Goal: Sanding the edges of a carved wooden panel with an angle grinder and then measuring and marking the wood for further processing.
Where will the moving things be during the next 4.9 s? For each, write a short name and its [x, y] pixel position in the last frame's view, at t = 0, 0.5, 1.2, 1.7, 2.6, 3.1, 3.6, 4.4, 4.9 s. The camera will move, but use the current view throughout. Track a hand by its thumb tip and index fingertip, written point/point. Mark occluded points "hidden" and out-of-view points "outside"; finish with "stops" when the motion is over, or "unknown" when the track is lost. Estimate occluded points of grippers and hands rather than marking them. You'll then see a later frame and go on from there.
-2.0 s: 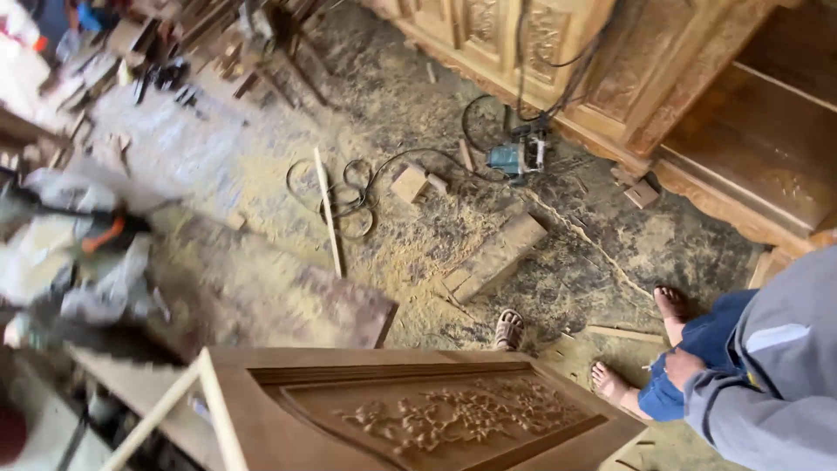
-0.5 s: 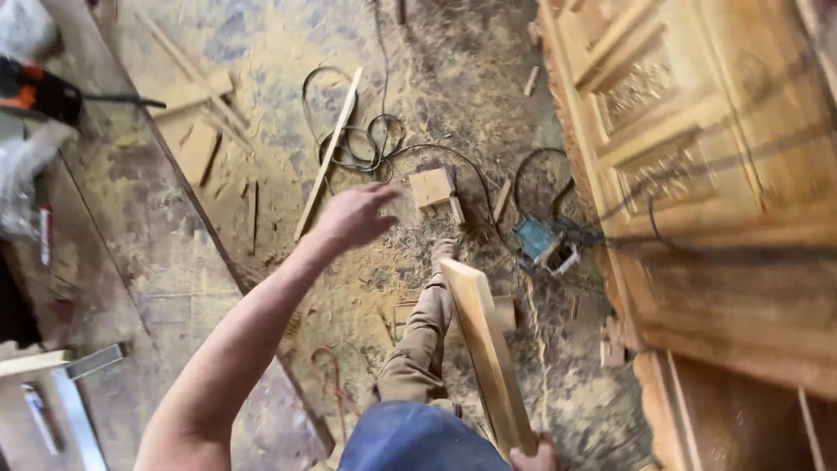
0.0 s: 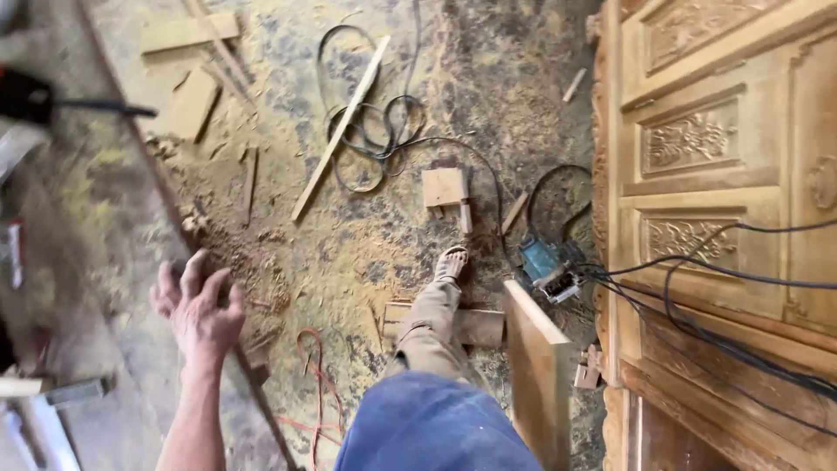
carved wooden door panel: hidden hidden [455, 309] [437, 273] [437, 279] [438, 285] [450, 323] [461, 296] [451, 287]
dusty wooden support block: [447, 324] [447, 324] [447, 324] [447, 324] [447, 324] [447, 324] [447, 324] [439, 332] [457, 343]

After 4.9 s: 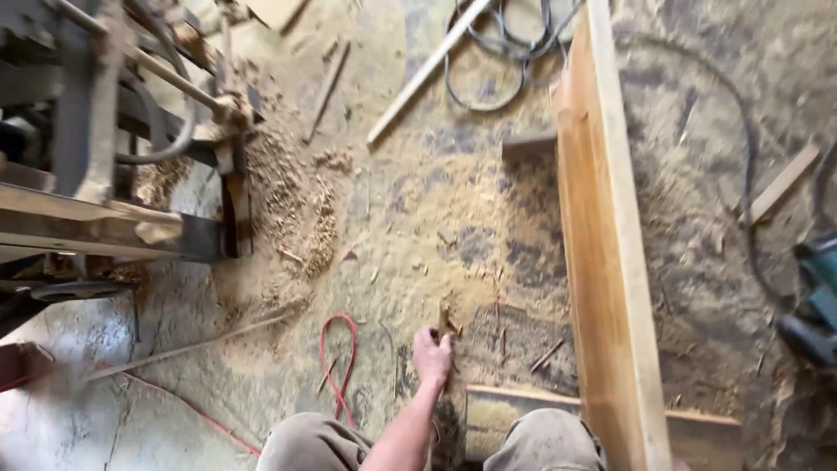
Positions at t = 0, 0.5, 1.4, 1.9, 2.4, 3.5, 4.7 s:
carved wooden door panel: [610, 300] [593, 268] hidden hidden [574, 96] [543, 96] [543, 80]
thin reddish-brown wood strip: [327, 92] [327, 92] [327, 92] [336, 76] [464, 64] [374, 107] [312, 137]
short pale wood strip: [443, 327] [409, 248] [389, 210] stops
left hand: [451, 337]/[436, 330] [412, 266]/[416, 262] [318, 155]/[309, 143] [334, 129]/[340, 124] [412, 129]/[417, 132] [388, 128]/[385, 143] [444, 237]/[443, 230]

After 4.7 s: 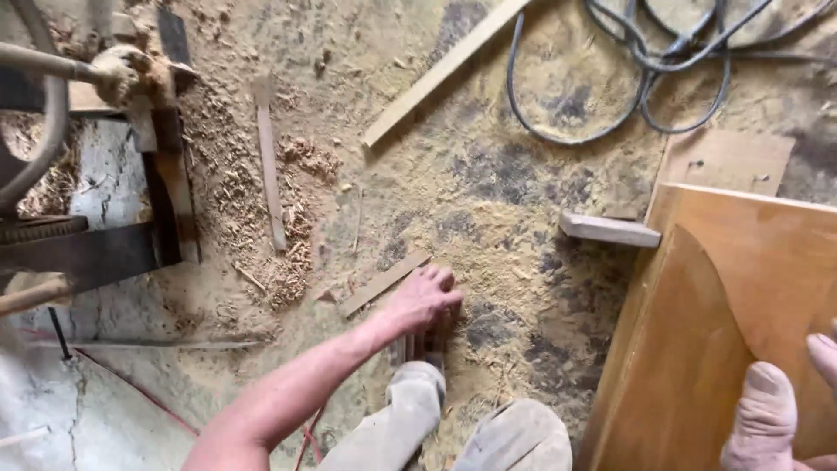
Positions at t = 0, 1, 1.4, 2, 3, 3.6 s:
carved wooden door panel: [713, 340] [790, 398] [766, 397] [758, 391] [757, 403] [768, 395]
left hand: [452, 311]/[452, 302] [643, 231]/[642, 240] [660, 240]/[637, 248] [650, 261]/[653, 240] [649, 221]/[644, 238] [647, 214]/[652, 215]
right hand: [738, 350]/[791, 327] [790, 315]/outside [810, 323]/outside [819, 325]/outside outside [832, 334]/outside

